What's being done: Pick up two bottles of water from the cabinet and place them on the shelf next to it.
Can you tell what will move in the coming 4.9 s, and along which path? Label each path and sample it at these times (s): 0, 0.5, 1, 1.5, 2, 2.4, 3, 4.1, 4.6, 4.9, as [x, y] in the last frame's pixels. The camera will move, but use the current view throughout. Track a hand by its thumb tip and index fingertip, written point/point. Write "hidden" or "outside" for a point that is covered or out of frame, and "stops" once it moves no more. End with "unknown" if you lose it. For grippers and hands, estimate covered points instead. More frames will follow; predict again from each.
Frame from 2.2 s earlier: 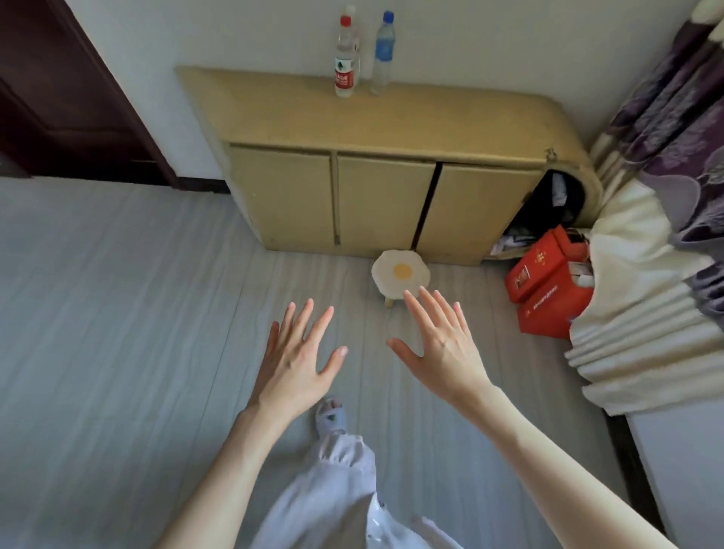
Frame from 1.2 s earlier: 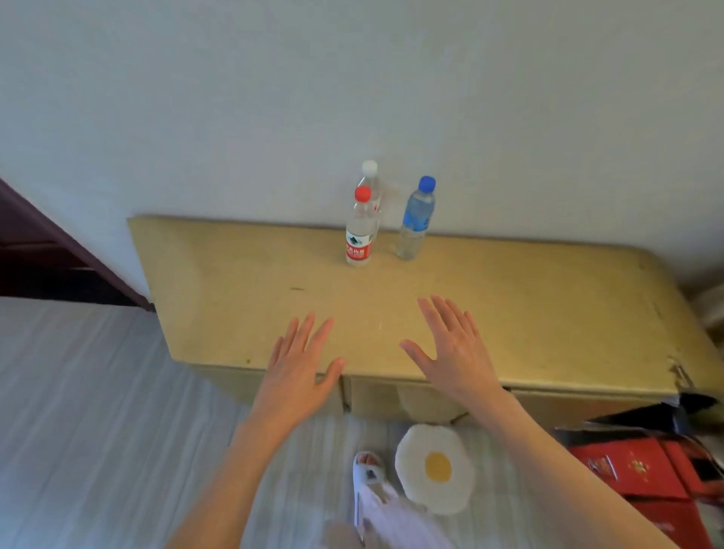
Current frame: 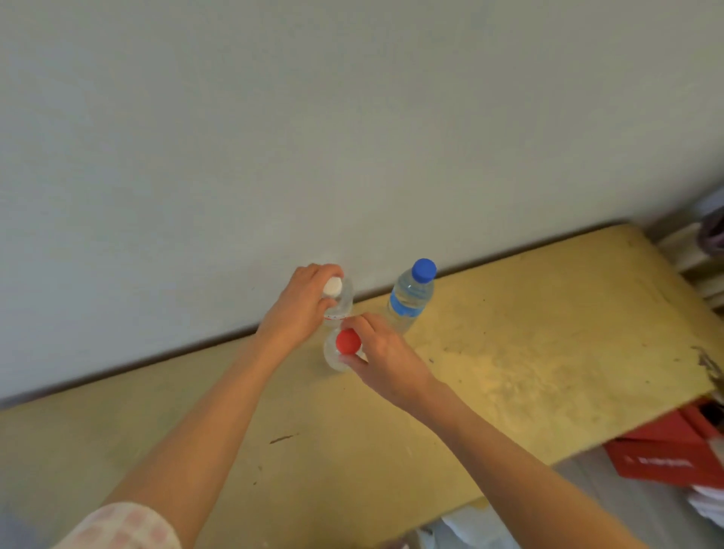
red-capped water bottle: [340, 349] [476, 447] outside hidden hidden hidden hidden hidden hidden hidden
white-capped water bottle: [338, 301] [394, 394] outside hidden hidden hidden hidden hidden hidden hidden
left hand: [329, 299]/[341, 274] [419, 387]/[429, 360] outside unknown
right hand: [346, 355]/[347, 328] [512, 452]/[519, 420] outside unknown

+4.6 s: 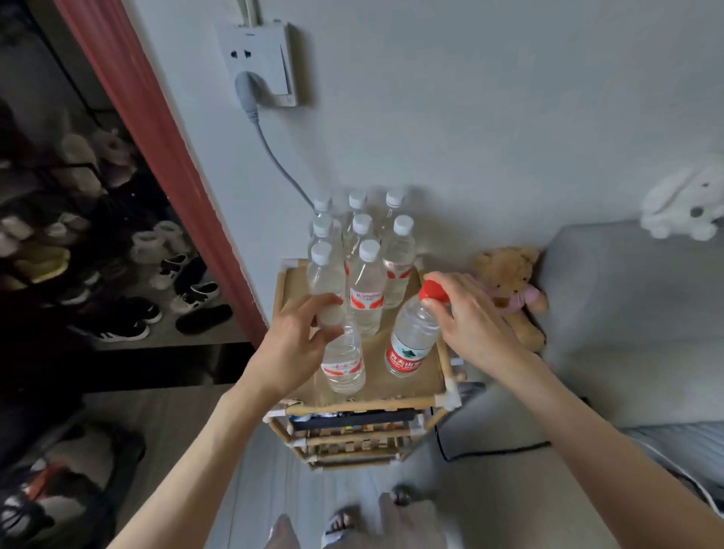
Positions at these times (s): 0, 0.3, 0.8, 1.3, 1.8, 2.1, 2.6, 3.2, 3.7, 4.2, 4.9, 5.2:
red-capped water bottle: [414, 333] [421, 289] [417, 275] [414, 271] [415, 273] [415, 273] [413, 274] [417, 279] [411, 281] [409, 275] [405, 285] [405, 286]
white-capped water bottle: [340, 353] [357, 317] [365, 307] [363, 304] [360, 306] [359, 306] [352, 306] [334, 309] [326, 314] [333, 310] [322, 327] [324, 325]
left hand: [340, 321]/[342, 294] [351, 298]/[354, 274] [361, 290]/[361, 266] [364, 289]/[362, 262] [358, 290]/[358, 267] [357, 290]/[357, 267] [334, 289]/[349, 267] [338, 287]/[321, 269] [320, 295]/[313, 270] [339, 295]/[321, 268] [340, 364]/[312, 332] [337, 359]/[316, 333]
right hand: [424, 298]/[425, 276] [421, 270]/[418, 250] [417, 261]/[407, 238] [413, 259]/[407, 238] [407, 268]/[408, 240] [402, 264]/[410, 243] [406, 268]/[394, 241] [408, 266]/[405, 249] [404, 268]/[406, 252] [402, 267]/[410, 246] [397, 319]/[408, 297] [397, 319]/[407, 296]

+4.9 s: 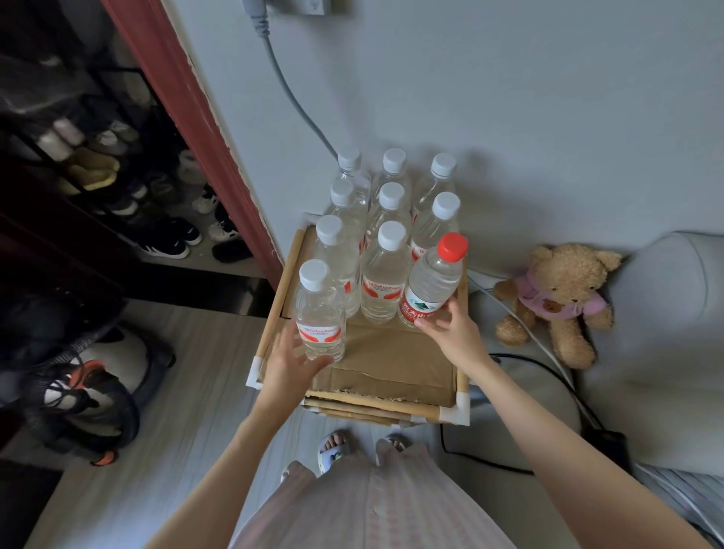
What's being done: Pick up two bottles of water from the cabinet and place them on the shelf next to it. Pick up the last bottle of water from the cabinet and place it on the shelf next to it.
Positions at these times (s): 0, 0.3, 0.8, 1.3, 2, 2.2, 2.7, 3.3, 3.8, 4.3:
left hand: [336, 357]/[312, 314] [335, 349]/[317, 315] [340, 343]/[321, 310] [340, 342]/[321, 309] [316, 393]/[277, 353] [277, 463]/[237, 426] outside unknown
right hand: [414, 317]/[435, 290] [415, 315]/[434, 288] [415, 316]/[434, 288] [413, 317]/[435, 296] [399, 371]/[412, 323] [363, 423]/[354, 360] outside unknown

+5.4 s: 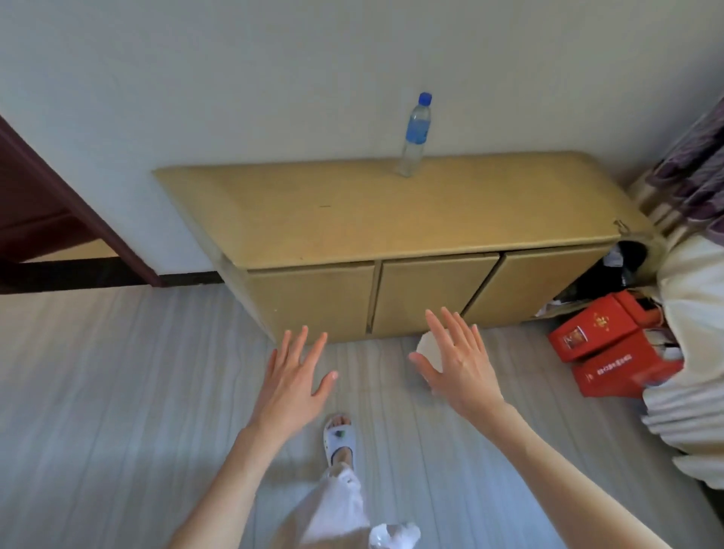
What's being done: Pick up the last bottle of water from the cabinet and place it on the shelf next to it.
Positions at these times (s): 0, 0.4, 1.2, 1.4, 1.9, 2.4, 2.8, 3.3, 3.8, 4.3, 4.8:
blue-capped water bottle: [416, 135] [416, 135] [413, 135] [416, 137] [459, 192] [556, 448] outside hidden hidden hidden hidden
left hand: [333, 370]/[320, 328] [343, 214]/[337, 199] [370, 122]/[361, 120] [373, 124]/[365, 122] [411, 162]/[413, 164] [528, 327]/[564, 328] outside unknown
right hand: [412, 352]/[431, 310] [402, 218]/[419, 194] [419, 104]/[423, 97] [420, 110]/[425, 106] [467, 159]/[480, 157] [582, 423]/[605, 443] outside unknown

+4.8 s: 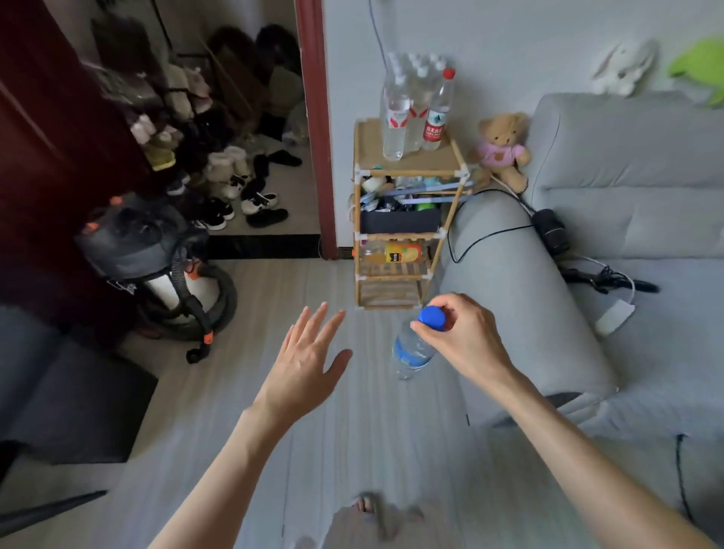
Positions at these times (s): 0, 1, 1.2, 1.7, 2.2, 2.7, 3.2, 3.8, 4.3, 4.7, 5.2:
blue-capped water bottle: [415, 345] [438, 109] [430, 98] [423, 93] [424, 93] [424, 92] [421, 108] [421, 115] [419, 120] [418, 126] [418, 128]
left hand: [349, 350]/[341, 306] [388, 158]/[379, 150] [388, 143]/[383, 137] [385, 159]/[381, 168] [387, 155]/[385, 156] [387, 154]/[384, 157] [388, 153]/[385, 157] [388, 153]/[385, 158] [387, 154]/[384, 158] [390, 154]/[385, 159] [397, 141]/[387, 138]
right hand: [413, 323]/[427, 313] [438, 90]/[439, 85] [432, 79]/[432, 75] [422, 83]/[422, 73] [423, 80]/[423, 72] [420, 81]/[417, 66] [414, 113]/[429, 110] [413, 122]/[427, 117] [419, 128]/[423, 123] [414, 139]/[419, 132] [413, 144]/[420, 135]

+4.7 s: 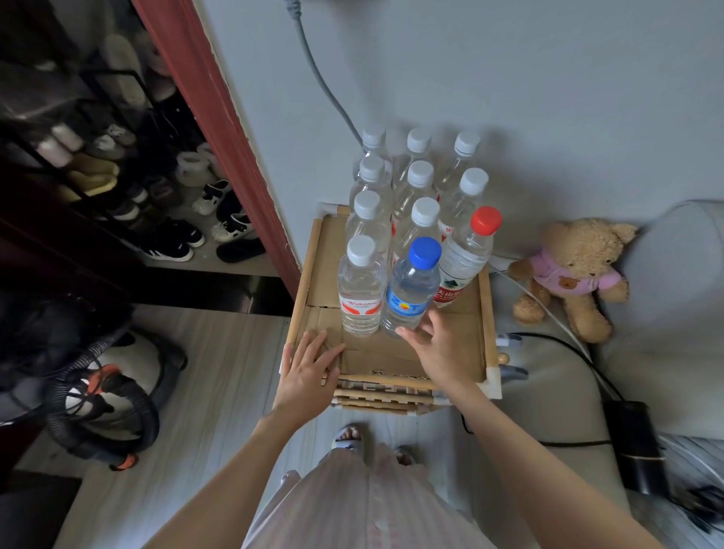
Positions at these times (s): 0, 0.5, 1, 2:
left hand: [340, 364]/[341, 340] [362, 323]/[349, 303] [366, 321]/[353, 302] [363, 350]/[331, 314]
right hand: [396, 326]/[413, 296] [394, 331]/[414, 300] [402, 331]/[417, 301] [394, 341]/[430, 303]

